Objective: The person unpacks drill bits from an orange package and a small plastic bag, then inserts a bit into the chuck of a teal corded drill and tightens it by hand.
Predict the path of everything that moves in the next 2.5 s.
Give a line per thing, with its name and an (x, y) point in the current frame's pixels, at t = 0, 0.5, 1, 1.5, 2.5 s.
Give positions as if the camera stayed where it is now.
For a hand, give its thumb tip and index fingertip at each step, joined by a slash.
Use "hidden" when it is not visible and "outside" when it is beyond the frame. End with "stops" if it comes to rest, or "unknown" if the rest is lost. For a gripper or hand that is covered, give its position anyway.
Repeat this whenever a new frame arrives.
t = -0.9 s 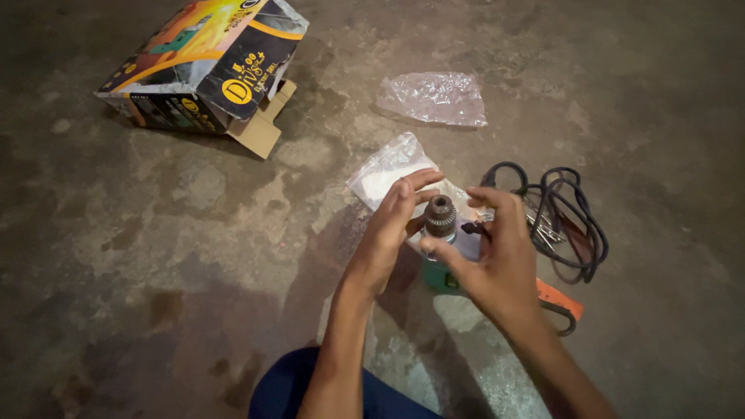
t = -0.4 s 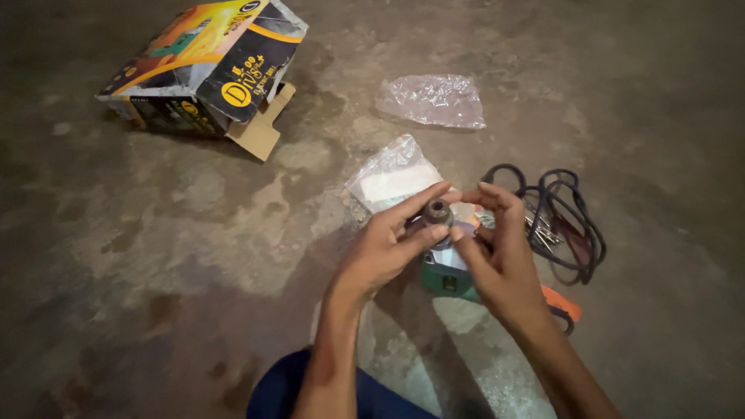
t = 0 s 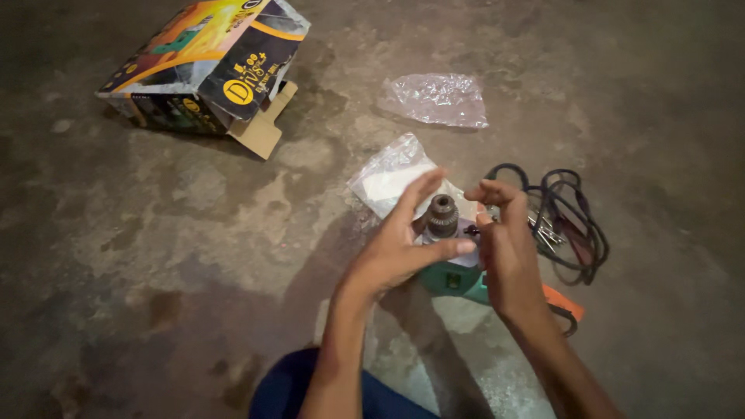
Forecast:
left hand: (466, 247)/(438, 169) (473, 247)/(431, 169) (474, 242)/(438, 177) (475, 238)/(423, 164) (458, 245)/(417, 174)
right hand: (486, 220)/(484, 186) (490, 217)/(481, 189) (493, 215)/(474, 192) (485, 217)/(469, 202) (489, 212)/(471, 195)

